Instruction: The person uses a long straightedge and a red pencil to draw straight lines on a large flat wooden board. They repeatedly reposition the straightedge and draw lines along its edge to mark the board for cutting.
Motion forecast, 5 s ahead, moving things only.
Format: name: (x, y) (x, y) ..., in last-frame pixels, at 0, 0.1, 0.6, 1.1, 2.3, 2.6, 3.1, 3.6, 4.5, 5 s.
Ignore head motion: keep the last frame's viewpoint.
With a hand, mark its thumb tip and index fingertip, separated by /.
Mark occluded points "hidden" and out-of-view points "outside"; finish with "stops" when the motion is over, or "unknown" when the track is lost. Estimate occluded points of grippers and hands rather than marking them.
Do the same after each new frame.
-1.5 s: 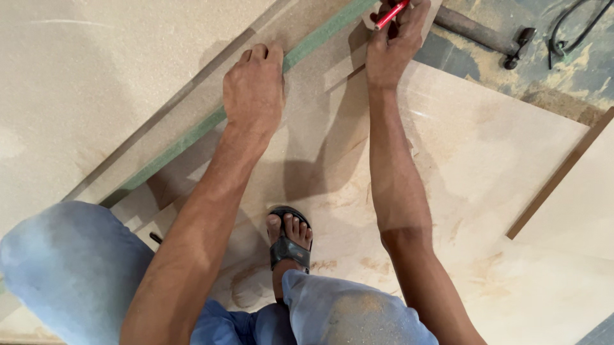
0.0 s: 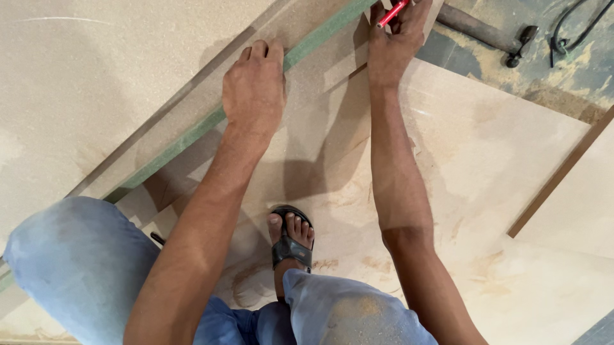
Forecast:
long green straightedge strip: (196, 133) (195, 133) (195, 133) (195, 132) (193, 134) (195, 133) (195, 133) (196, 132) (185, 140) (184, 137)
red pencil: (395, 11) (394, 11) (394, 13) (395, 11) (401, 3) (400, 5) (398, 6) (431, 43) outside (302, 7)
left hand: (273, 67)/(272, 49) (272, 68)/(272, 47) (274, 67)/(272, 50) (274, 67)/(270, 55) (275, 69)/(272, 55) (274, 68)/(271, 55) (276, 69)/(273, 53) (275, 71)/(273, 55) (274, 70)/(271, 61) (274, 73)/(270, 65)
right hand: (379, 7)/outside (378, 7)/outside (379, 6)/outside (379, 6)/outside (377, 13)/outside (376, 11)/outside (376, 7)/outside (427, 29)/(432, 7) (300, 1)/outside (308, 19)/(294, 12)

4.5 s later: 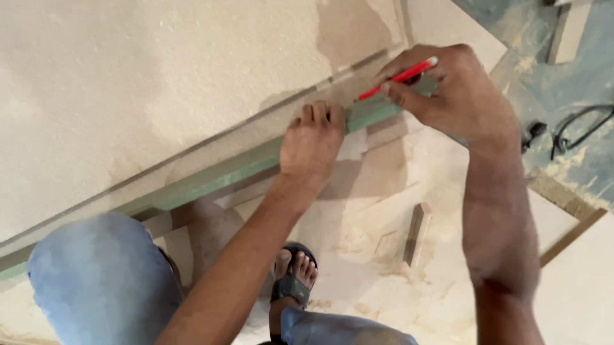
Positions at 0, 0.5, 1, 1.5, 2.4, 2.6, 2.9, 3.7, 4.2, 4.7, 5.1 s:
red pencil: (397, 80) (375, 83) (363, 92) (442, 57) (401, 78) (473, 41) (410, 78) (459, 50) (474, 48) (371, 99) (512, 29)
right hand: (386, 89)/(384, 76) (378, 95)/(365, 85) (367, 102)/(348, 95) (449, 69)/(436, 63) (395, 96)/(374, 91) (470, 58)/(463, 54) (407, 92)/(390, 83) (452, 62)/(433, 49) (480, 62)/(463, 49) (375, 110)/(357, 102) (511, 33)/(496, 23)

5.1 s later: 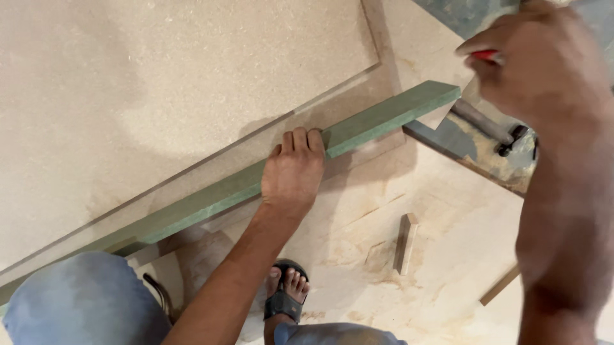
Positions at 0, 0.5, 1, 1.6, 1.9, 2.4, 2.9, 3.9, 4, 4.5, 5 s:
long green straightedge strip: (211, 199) (210, 198) (145, 166) (96, 190) (9, 251) outside outside (23, 286) (23, 284) stops
red pencil: (484, 56) (444, 144) (407, 160) (407, 166) (218, 241) (16, 237) (55, 199) (9, 268) (6, 263) stops
left hand: (308, 148)/(310, 141) (302, 147)/(303, 133) (234, 95)/(226, 78) (80, 226)/(41, 188) outside outside outside (33, 316)/outside (53, 313)/(6, 311) (47, 309)/(1, 301) (48, 306)/(5, 297)
right hand: (482, 59)/(467, 49) (437, 148)/(444, 132) (392, 170)/(406, 148) (395, 169)/(408, 149) (239, 265)/(211, 259) (43, 254)/outside (103, 228)/(94, 228) (60, 284)/(27, 287) (63, 282)/(29, 283) stops

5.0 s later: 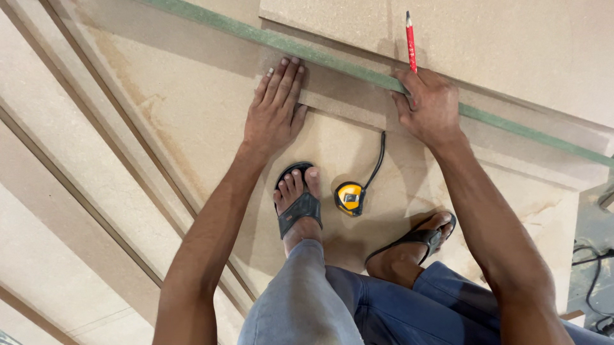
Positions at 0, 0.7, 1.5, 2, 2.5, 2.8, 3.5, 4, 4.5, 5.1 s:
long green straightedge strip: (359, 73) (361, 74) (360, 74) (363, 72) (362, 72) (360, 71) (366, 74) (377, 76) (366, 78) (365, 76)
red pencil: (412, 50) (411, 48) (423, 57) (477, 68) (403, 47) (403, 51) (415, 51) (416, 51) (409, 52) (409, 54)
left hand: (305, 105)/(299, 67) (305, 105)/(298, 66) (304, 106)/(298, 68) (302, 106)/(294, 68) (300, 103)/(286, 62) stops
right hand: (395, 96)/(398, 75) (395, 95)/(397, 75) (406, 100)/(410, 83) (446, 107)/(453, 95) (383, 88)/(388, 67) (383, 90)/(387, 69) (392, 92)/(398, 73) (394, 94)/(402, 76) (391, 96)/(397, 76) (389, 97)/(395, 76)

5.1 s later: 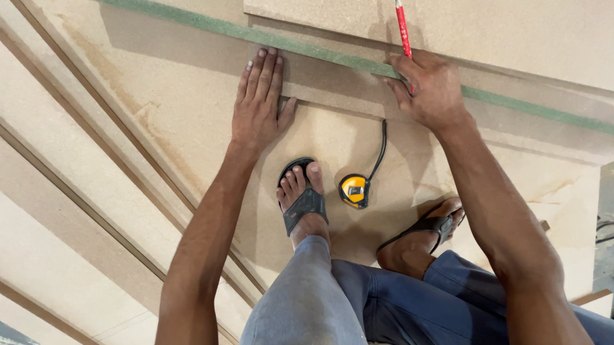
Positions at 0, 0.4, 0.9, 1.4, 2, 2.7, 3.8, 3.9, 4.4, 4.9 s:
red pencil: (404, 36) (404, 36) (406, 36) (406, 32) (395, 29) stops

